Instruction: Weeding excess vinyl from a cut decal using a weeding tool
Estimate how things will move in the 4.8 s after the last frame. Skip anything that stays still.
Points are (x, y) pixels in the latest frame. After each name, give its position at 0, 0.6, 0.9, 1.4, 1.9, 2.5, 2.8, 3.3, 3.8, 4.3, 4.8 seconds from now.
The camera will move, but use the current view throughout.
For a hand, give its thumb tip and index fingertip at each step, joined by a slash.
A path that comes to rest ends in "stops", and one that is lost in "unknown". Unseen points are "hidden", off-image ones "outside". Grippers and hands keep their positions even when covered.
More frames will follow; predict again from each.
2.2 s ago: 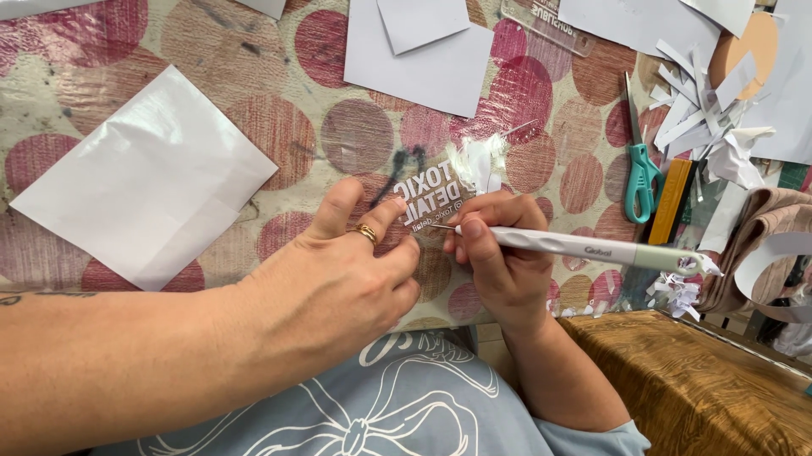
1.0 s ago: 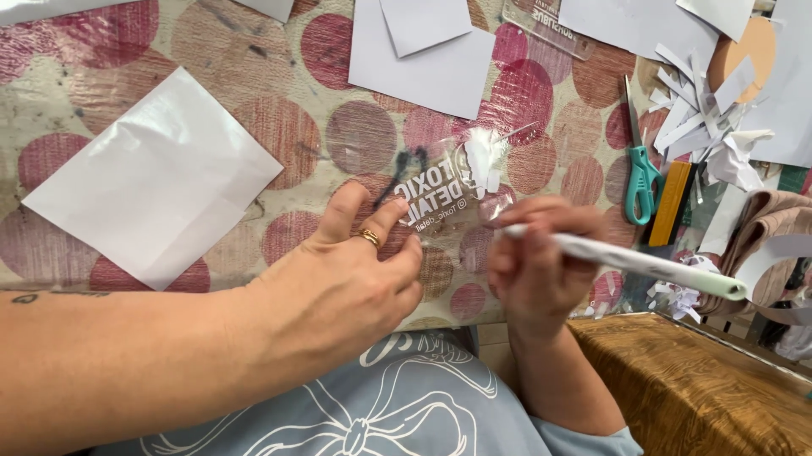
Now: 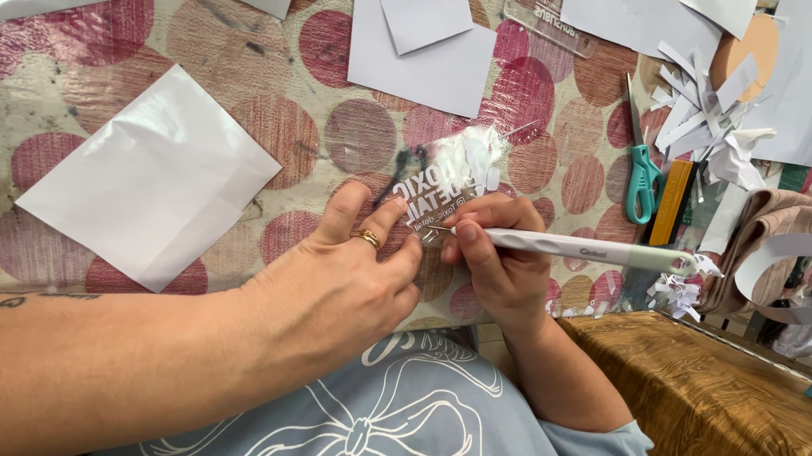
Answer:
white weeding tool with pale green end: (568, 247) (568, 244) (569, 239) (568, 238) (568, 240) (569, 238) (570, 238) (588, 213) (617, 294) (622, 288) (601, 305)
clear decal sheet with white TOXIC DETAIL design: (443, 191) (442, 190) (443, 190) (442, 190) (442, 191) (443, 191) (444, 190) (457, 191) (467, 197) (481, 196) (482, 197)
left hand: (386, 296)/(397, 288) (384, 296)/(396, 285) (385, 296)/(396, 285) (386, 298)/(396, 286) (387, 298)/(395, 287) (387, 300)/(395, 287) (385, 299)/(394, 287) (385, 301)/(397, 291) (383, 287)/(392, 295) (457, 269)/(452, 261) (453, 284)/(432, 283)
right hand: (467, 227)/(475, 228) (469, 222)/(478, 227) (472, 220)/(482, 226) (470, 221)/(479, 228) (469, 222)/(478, 228) (470, 222)/(480, 227) (469, 222)/(479, 228) (517, 214)/(522, 225) (525, 257)/(525, 253) (537, 268)/(536, 263) (524, 294)/(518, 276)

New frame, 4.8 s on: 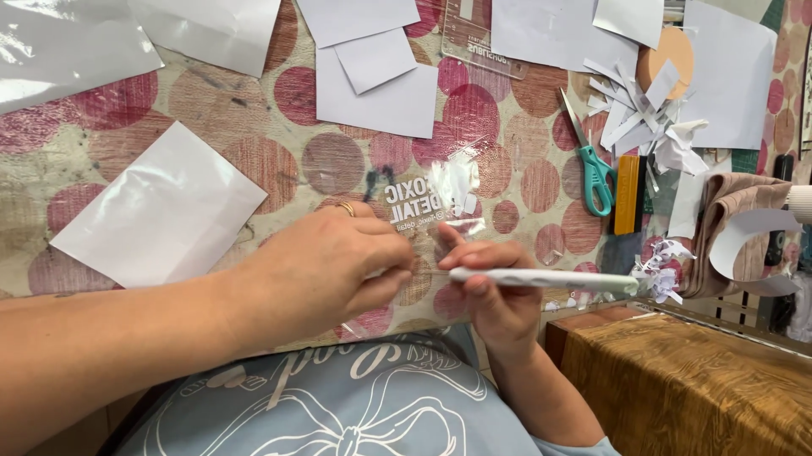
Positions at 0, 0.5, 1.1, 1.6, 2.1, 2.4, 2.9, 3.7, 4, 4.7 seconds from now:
white weeding tool with pale green end: (540, 279) (554, 260) (586, 261) (544, 262) (531, 253) (531, 251) (538, 239) stops
clear decal sheet with white TOXIC DETAIL design: (428, 200) (444, 204) (441, 209) (436, 221) stops
left hand: (413, 278)/(396, 281) (379, 285)/(387, 284) (364, 274)/(380, 281) (377, 307)/(387, 303) (369, 302)/(383, 305) stops
right hand: (475, 279)/(469, 264) (518, 265)/(503, 256) (535, 248)/(527, 243) (464, 233)/(471, 240) (457, 227)/(461, 234) (455, 225)/(461, 233) stops

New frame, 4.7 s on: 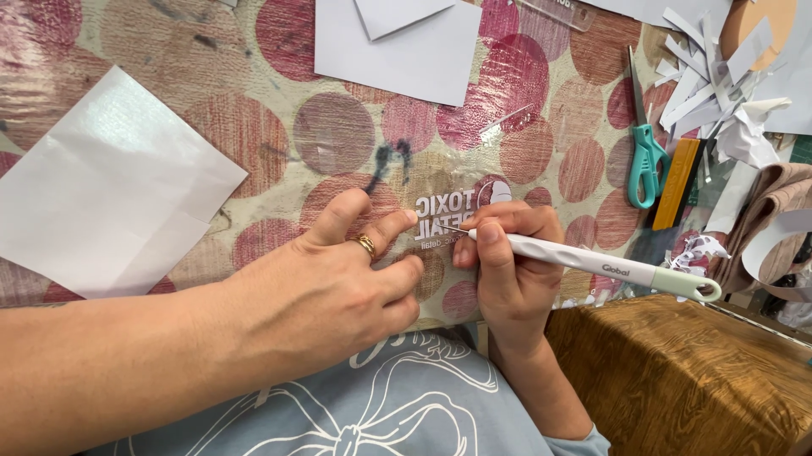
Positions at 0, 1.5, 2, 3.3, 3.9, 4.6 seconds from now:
left hand: (377, 303)/(394, 305) (382, 300)/(396, 302) (379, 300)/(393, 302) (378, 299)/(392, 303) (382, 283)/(397, 293) (354, 308)/(407, 310)
right hand: (493, 224)/(497, 235) (492, 224)/(498, 236) (495, 226)/(500, 236) (491, 226)/(496, 237) (508, 231)/(513, 243) (489, 236)/(498, 250)

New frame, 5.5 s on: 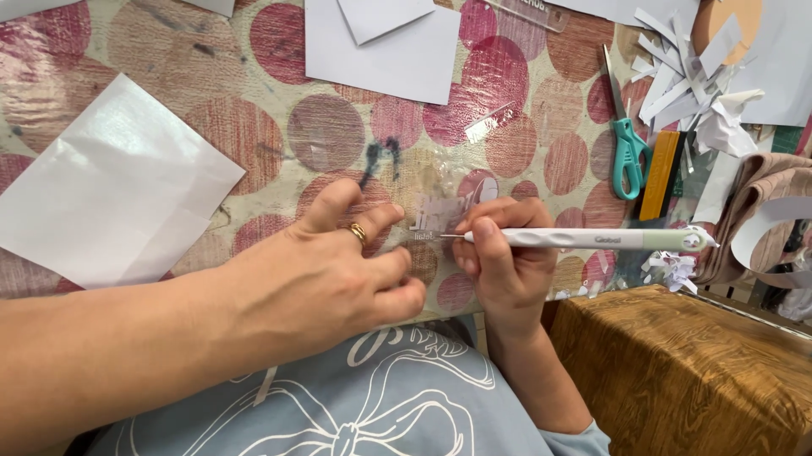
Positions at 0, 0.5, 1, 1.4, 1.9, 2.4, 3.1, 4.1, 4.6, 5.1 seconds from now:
white weeding tool with pale green end: (581, 238) (576, 247) (572, 255) (569, 230) (601, 239) (603, 236) (589, 247) (616, 283) (596, 313) (578, 274)
clear decal sheet with white TOXIC DETAIL design: (455, 213) (455, 212) (454, 211) (455, 212) (461, 213) (460, 221) (450, 227) (419, 206) (409, 213) (404, 221)
left hand: (357, 281)/(400, 292) (366, 298)/(391, 299) (364, 297)/(392, 293) (370, 294)/(385, 298) (372, 286)/(386, 293) (372, 279)/(402, 281) (385, 244)/(400, 257) (375, 243)/(407, 201) (390, 249)/(409, 211) (414, 256)/(393, 247)
right hand: (484, 222)/(497, 234) (480, 224)/(490, 236) (474, 226)/(485, 238) (500, 224)/(501, 227) (597, 233)/(582, 221) (608, 229)/(592, 218) (589, 241)/(571, 230) (600, 274)/(586, 260) (539, 296)/(530, 276) (510, 264)/(500, 244)

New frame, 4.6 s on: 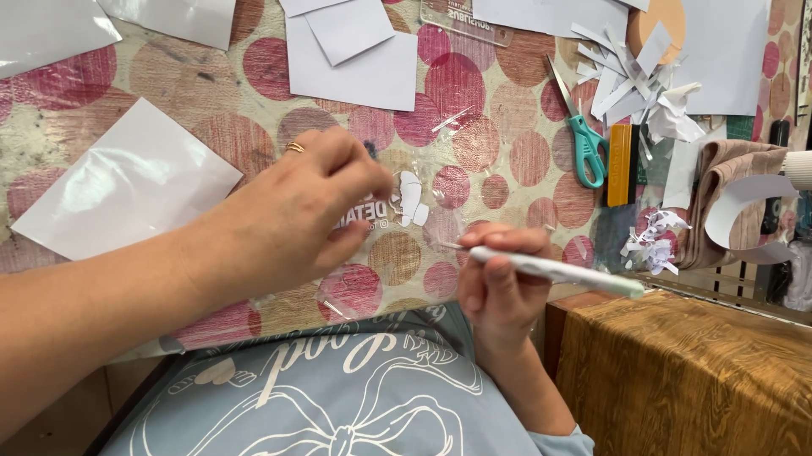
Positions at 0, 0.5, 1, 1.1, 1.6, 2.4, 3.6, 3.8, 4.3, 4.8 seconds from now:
white weeding tool with pale green end: (551, 270) (528, 235) (528, 296) (522, 291) (526, 273) (507, 268) (506, 262) stops
left hand: (369, 234)/(383, 200) (388, 235)/(370, 231) (378, 217)/(366, 211) (376, 209)/(364, 204) (386, 291)/(390, 277) (372, 282)/(377, 278) stops
right hand: (500, 261)/(493, 247) (470, 232)/(462, 219) (471, 260)/(472, 239) (463, 254)/(465, 236) (466, 251)/(462, 238) (433, 239)/(446, 239) (432, 237)/(445, 237) (430, 234)/(443, 235) stops

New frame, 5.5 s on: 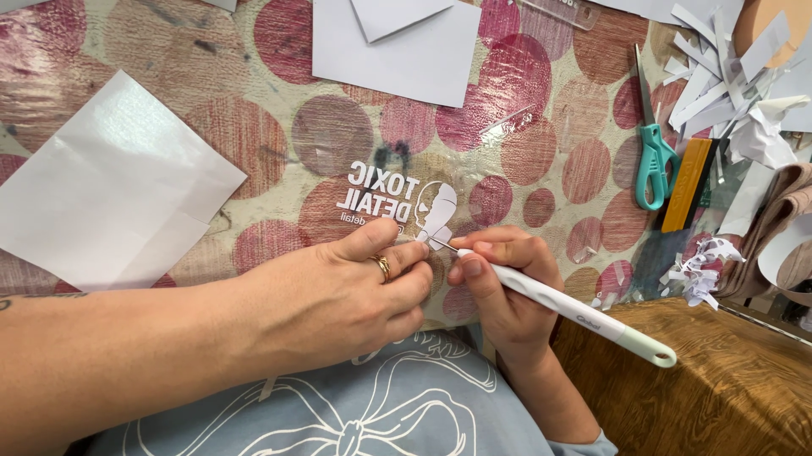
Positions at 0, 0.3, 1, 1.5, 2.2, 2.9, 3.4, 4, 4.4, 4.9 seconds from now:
white weeding tool with pale green end: (556, 301) (553, 300) (553, 300) (554, 301) (452, 314) (505, 375) (477, 376) (469, 380) (549, 340) (549, 314)
clear decal sheet with white TOXIC DETAIL design: (401, 203) (401, 203) (401, 203) (399, 203) (397, 203) (394, 204) (392, 212) (389, 212) stops
left hand: (396, 307)/(402, 297) (397, 307)/(401, 298) (396, 306)/(401, 297) (395, 306)/(398, 296) (389, 300)/(405, 294) (400, 299)/(407, 293) (415, 288)/(408, 295) (403, 293)/(405, 299) (389, 308)/(399, 303) (388, 302)/(399, 295)
right hand: (470, 261)/(483, 259) (467, 260)/(481, 256) (468, 261)/(481, 256) (470, 260)/(482, 258) (426, 249)/(429, 233) (457, 288)/(466, 279) (438, 293)/(447, 290) (424, 295)/(431, 293) (481, 274)/(503, 272) (460, 255)/(483, 268)

